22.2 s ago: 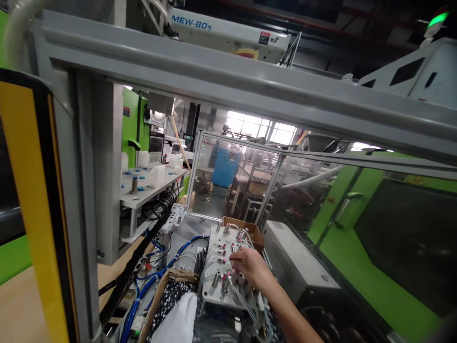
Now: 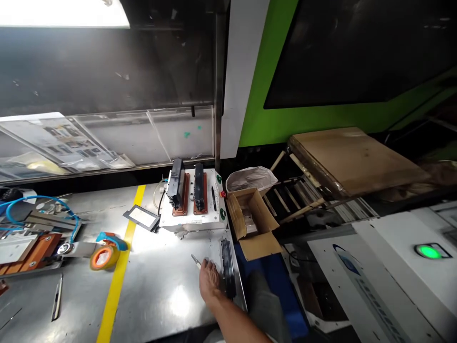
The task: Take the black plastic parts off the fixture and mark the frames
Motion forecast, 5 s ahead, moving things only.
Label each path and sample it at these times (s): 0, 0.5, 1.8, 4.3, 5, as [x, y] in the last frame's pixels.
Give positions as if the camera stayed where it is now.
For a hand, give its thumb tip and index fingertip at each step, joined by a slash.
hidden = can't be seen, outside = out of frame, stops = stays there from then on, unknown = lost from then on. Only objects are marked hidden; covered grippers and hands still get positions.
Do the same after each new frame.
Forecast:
long black plastic part: [175, 181] [175, 181] [175, 181] hidden [174, 166]
small metal utility knife: [198, 264] [221, 240] hidden hidden hidden
right hand: [207, 271]/[205, 260] [226, 248]/[220, 252] [213, 192]/[200, 190] [189, 169]/[178, 168] [243, 201]/[240, 197]

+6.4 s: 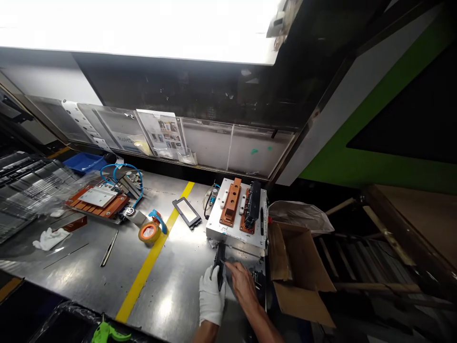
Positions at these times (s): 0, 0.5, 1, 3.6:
small metal utility knife: [226, 264] hidden hidden [226, 280]
right hand: [235, 272]/[225, 264] [232, 268]/[221, 260] [232, 263]/[221, 254] [236, 292]/[224, 280]

